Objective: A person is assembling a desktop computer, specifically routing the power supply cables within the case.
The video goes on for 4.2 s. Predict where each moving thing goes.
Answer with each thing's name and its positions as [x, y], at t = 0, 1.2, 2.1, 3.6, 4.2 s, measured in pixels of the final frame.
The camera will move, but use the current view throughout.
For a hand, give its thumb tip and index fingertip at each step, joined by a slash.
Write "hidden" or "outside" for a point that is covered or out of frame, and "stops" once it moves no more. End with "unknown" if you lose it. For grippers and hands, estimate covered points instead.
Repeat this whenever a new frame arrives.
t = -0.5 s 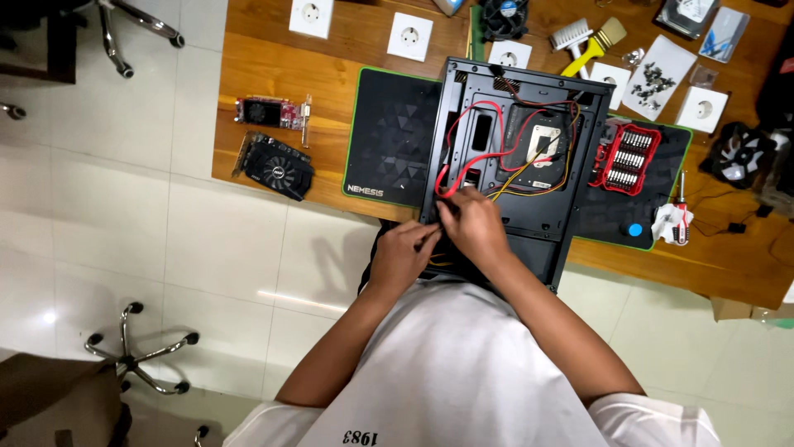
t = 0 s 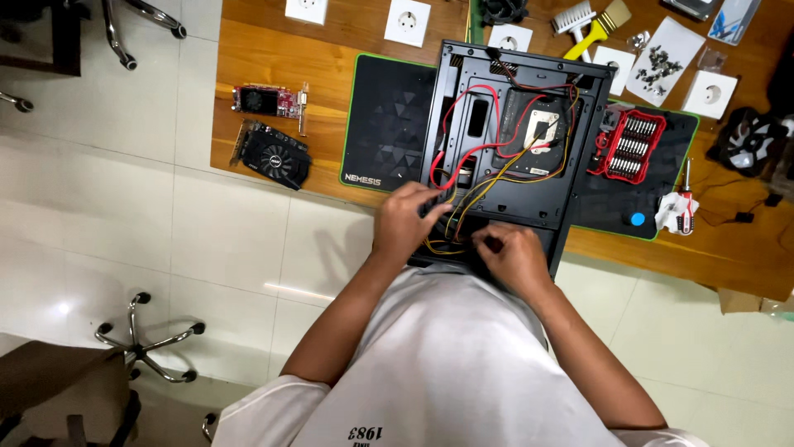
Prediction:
yellow, red and black power supply cable: [444, 245] [336, 281] [387, 259] [526, 205] [516, 203]
left hand: [449, 207]/[443, 194] [294, 300]/[292, 283] [347, 223]/[354, 202] [436, 259]/[451, 238] [431, 247]/[434, 242]
right hand: [476, 243]/[473, 236] [517, 243]/[511, 237] [405, 285]/[405, 270] [617, 200]/[613, 209] [597, 191]/[580, 195]

